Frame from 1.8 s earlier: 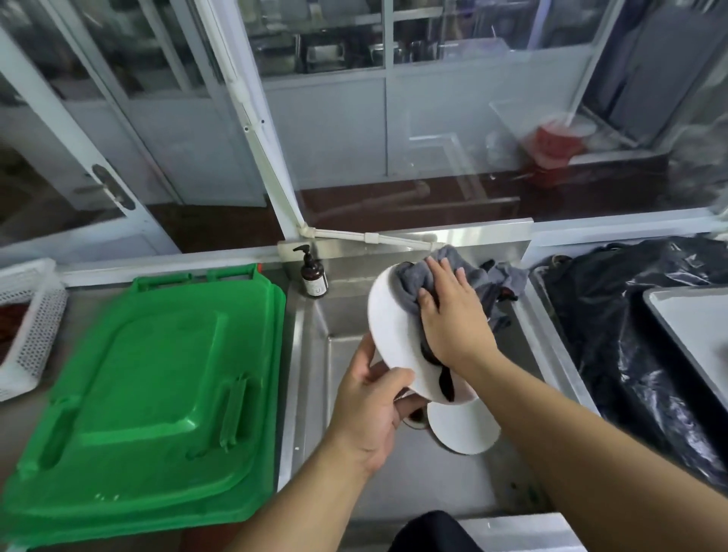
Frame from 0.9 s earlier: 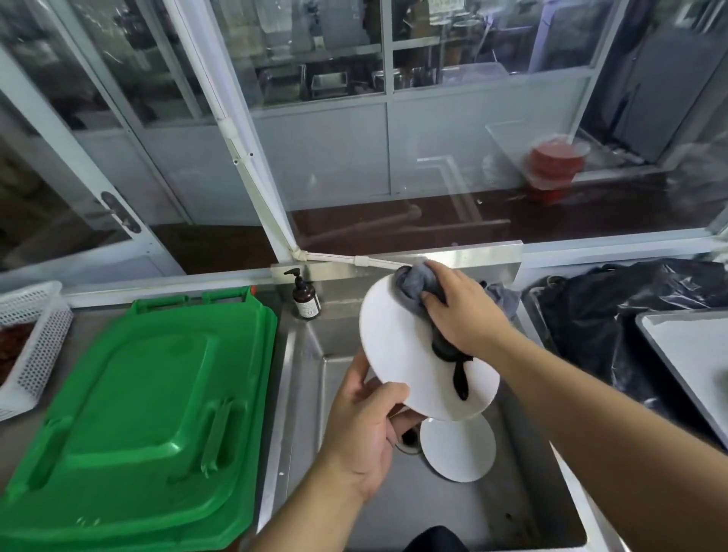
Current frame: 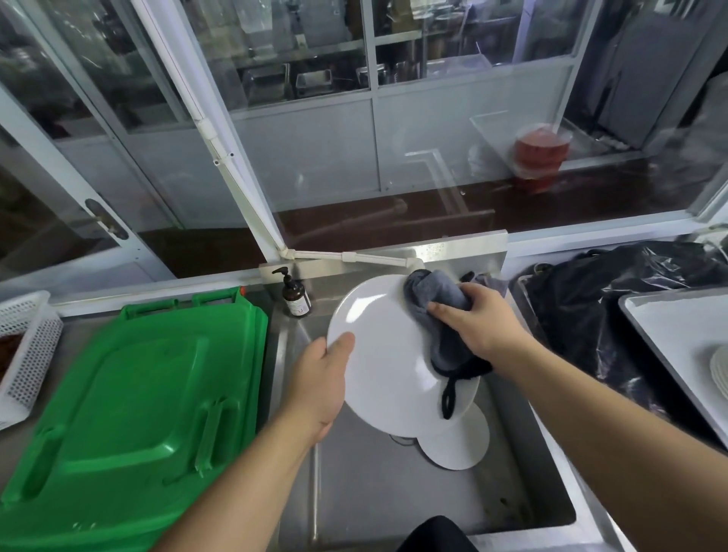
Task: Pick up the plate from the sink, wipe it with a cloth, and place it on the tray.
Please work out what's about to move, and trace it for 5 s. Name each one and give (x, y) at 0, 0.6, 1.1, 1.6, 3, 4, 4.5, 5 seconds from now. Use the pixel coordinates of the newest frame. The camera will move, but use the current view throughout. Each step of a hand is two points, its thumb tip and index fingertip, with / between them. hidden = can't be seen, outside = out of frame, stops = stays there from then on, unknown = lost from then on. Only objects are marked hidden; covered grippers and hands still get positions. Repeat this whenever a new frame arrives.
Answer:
white round plate: (400, 356) (394, 345) (399, 329) (402, 340) (406, 325) (417, 326) (405, 343) (418, 336)
gray wiping cloth: (446, 324) (446, 359) (450, 341) (461, 349) (453, 346) (441, 381) (464, 363) (454, 379)
left hand: (353, 334)/(357, 344) (356, 350)/(357, 339) (380, 360)/(376, 321) (355, 340)/(360, 310) (397, 356)/(382, 306) (420, 375)/(398, 327) (365, 344)/(375, 323) (424, 385)/(400, 339)
right hand: (428, 304)/(440, 306) (439, 333)/(441, 339) (443, 318)/(449, 331) (447, 328)/(451, 329) (445, 322)/(451, 334) (436, 358)/(435, 373) (447, 342)/(452, 343) (448, 352)/(449, 367)

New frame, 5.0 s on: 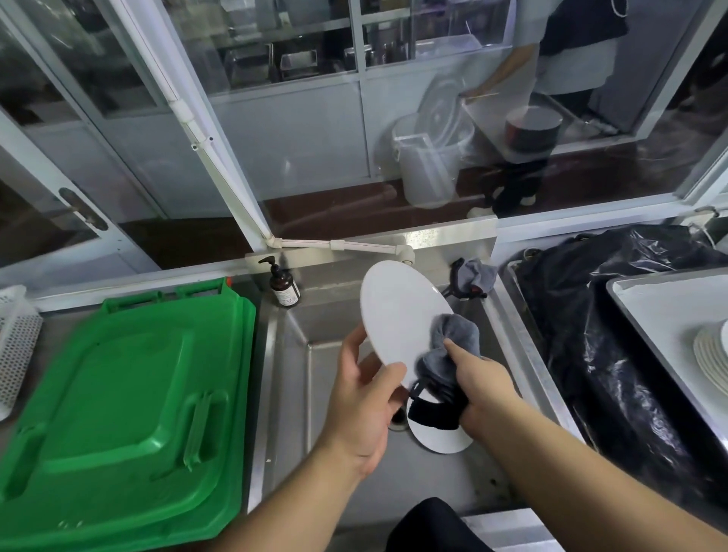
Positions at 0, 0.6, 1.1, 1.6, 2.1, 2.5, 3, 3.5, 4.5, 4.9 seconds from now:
white round plate: (407, 324) (395, 317) (423, 375) (405, 338) (411, 343) (402, 367) (395, 366) (384, 367) (399, 362) (394, 336)
gray wiping cloth: (444, 366) (443, 338) (409, 306) (424, 343) (442, 317) (460, 322) (471, 346) (467, 358) (473, 343) (458, 364)
left hand: (412, 374)/(388, 328) (388, 346)/(376, 299) (418, 373)/(406, 318) (427, 385)/(409, 313) (441, 381)/(396, 311) (351, 365)/(344, 343) (339, 368)/(354, 357) (334, 369)/(345, 351) (351, 357)/(359, 337) (373, 361)/(372, 336)
right hand: (438, 340)/(439, 355) (438, 319)/(450, 306) (403, 310)/(404, 262) (415, 308)/(394, 326) (410, 326)/(407, 326) (428, 334)/(425, 336) (468, 308)/(431, 325) (443, 337)/(433, 344) (449, 322)/(441, 333) (441, 329)/(434, 338)

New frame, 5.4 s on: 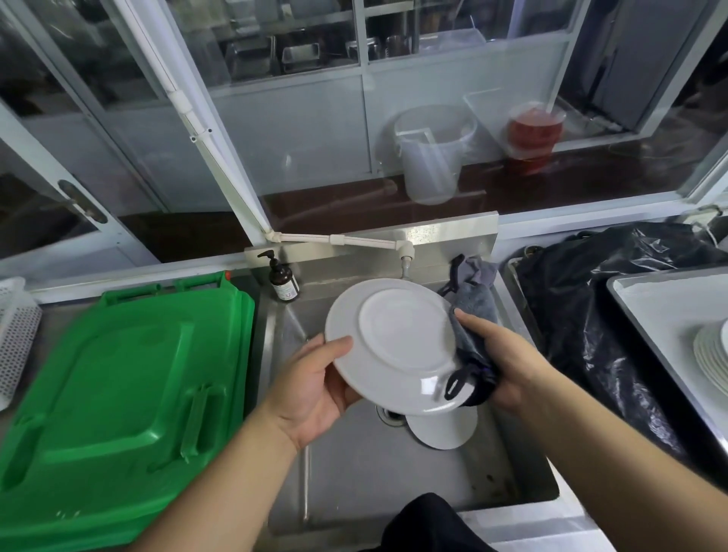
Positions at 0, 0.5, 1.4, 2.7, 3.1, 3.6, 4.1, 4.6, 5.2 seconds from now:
white round plate: (399, 346) (388, 339) (395, 344) (391, 311) (408, 358) (389, 329) (414, 360) (444, 342) (450, 369)
gray wiping cloth: (473, 341) (460, 349) (468, 352) (394, 346) (416, 314) (418, 350) (424, 319) (482, 360) (521, 410)
left hand: (352, 344)/(363, 327) (346, 342)/(359, 331) (349, 338)/(364, 329) (387, 359)/(402, 337) (408, 384)/(415, 365) (396, 370)/(407, 348) (428, 386)/(437, 372) (442, 398)/(462, 346) (429, 436)/(442, 373)
right hand: (447, 316)/(435, 327) (439, 322)/(431, 329) (447, 320)/(437, 331) (388, 355)/(374, 312) (410, 283)/(400, 289) (412, 339)/(410, 323) (402, 304)/(405, 285) (478, 284)/(439, 305) (501, 375)/(492, 369)

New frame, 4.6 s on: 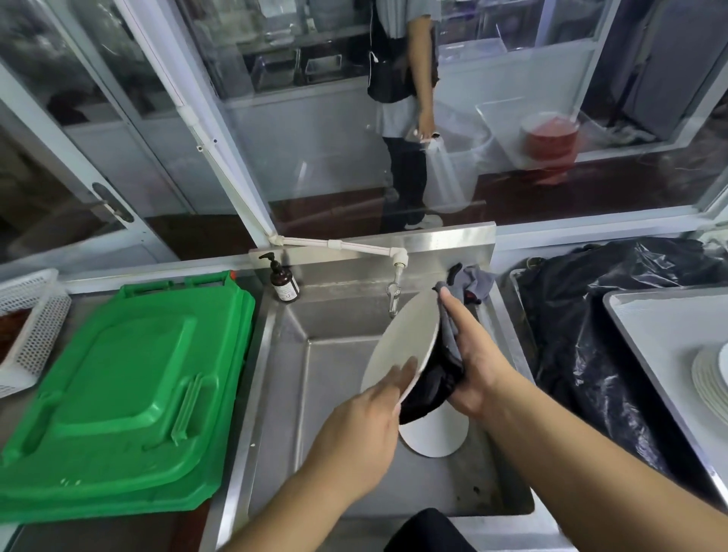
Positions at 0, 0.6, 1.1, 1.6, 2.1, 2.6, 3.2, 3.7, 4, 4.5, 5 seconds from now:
white round plate: (403, 345) (413, 371) (421, 443) outside outside outside outside outside outside outside outside
gray wiping cloth: (439, 364) (478, 416) (491, 534) outside outside outside outside outside outside outside outside
left hand: (396, 399)/(417, 349) (381, 433)/(398, 374) (348, 418)/(370, 406) (480, 513)/(515, 509) outside outside outside outside outside outside outside/(723, 371)
right hand: (437, 291)/(405, 310) (460, 381)/(454, 375) (473, 489)/(468, 483) outside outside outside outside outside outside outside outside

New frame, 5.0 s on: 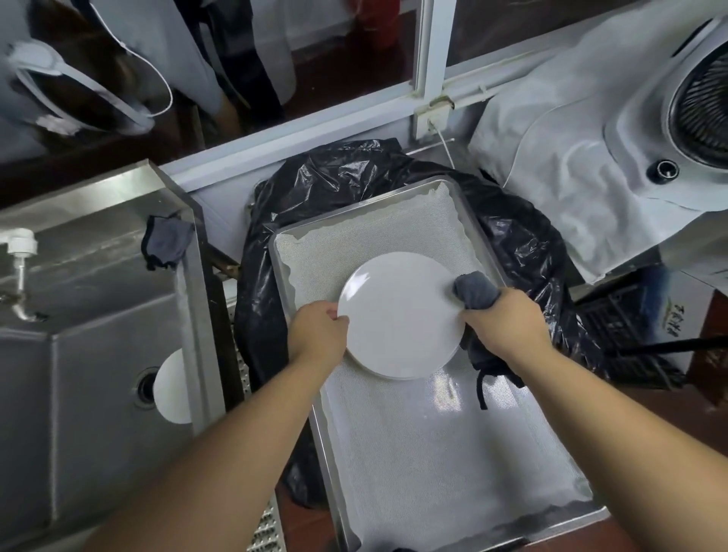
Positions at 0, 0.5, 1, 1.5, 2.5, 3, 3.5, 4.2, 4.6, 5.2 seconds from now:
white round plate: (173, 387) (173, 387) (173, 387) (173, 387) (173, 387) (173, 387) (173, 387) (177, 384) (148, 388) outside
gray wiping cloth: (479, 324) (512, 331) (460, 373) outside (35, 519) (99, 456) (156, 431) (195, 415) (179, 427) (29, 450)
left hand: (341, 317)/(345, 309) (335, 328)/(345, 327) (302, 413)/(294, 387) outside outside (5, 520)/(27, 493) (111, 441)/(120, 433) (170, 405)/(166, 402) (144, 404)/(140, 397) outside
right hand: (473, 314)/(481, 319) (515, 327)/(510, 336) (474, 386)/(471, 384) outside (25, 516)/(42, 503) (87, 450)/(104, 451) (153, 414)/(158, 417) (192, 396)/(198, 401) (177, 409)/(182, 411) (35, 427)/(25, 422)

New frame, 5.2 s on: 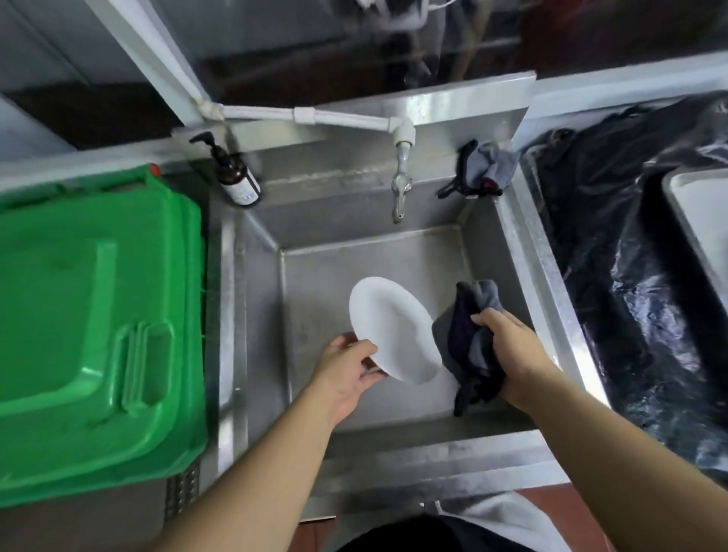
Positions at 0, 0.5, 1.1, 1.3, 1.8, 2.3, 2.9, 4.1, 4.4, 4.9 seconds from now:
white round plate: (396, 330) (419, 312) (488, 317) (440, 246) (435, 223) (451, 271) (440, 295) (404, 244) (408, 262) (400, 235)
gray wiping cloth: (469, 344) (457, 287) (454, 222) (479, 208) (411, 247) (454, 199) (502, 244) (455, 295) (482, 290) (447, 286)
left hand: (373, 350)/(373, 339) (415, 348)/(409, 291) (484, 347)/(459, 263) (459, 319)/(419, 228) (407, 307)/(407, 233) (435, 340)/(420, 245) (372, 296)/(385, 290) (365, 289)/(390, 279) (368, 274)/(371, 269) (349, 260)/(375, 266)
right hand: (472, 322)/(464, 314) (460, 300)/(443, 256) (450, 210)/(435, 156) (481, 191)/(473, 154) (410, 251)/(384, 185) (446, 158)/(455, 143) (477, 205)/(487, 217) (468, 250)/(463, 277) (479, 246)/(478, 266) (461, 244)/(459, 269)

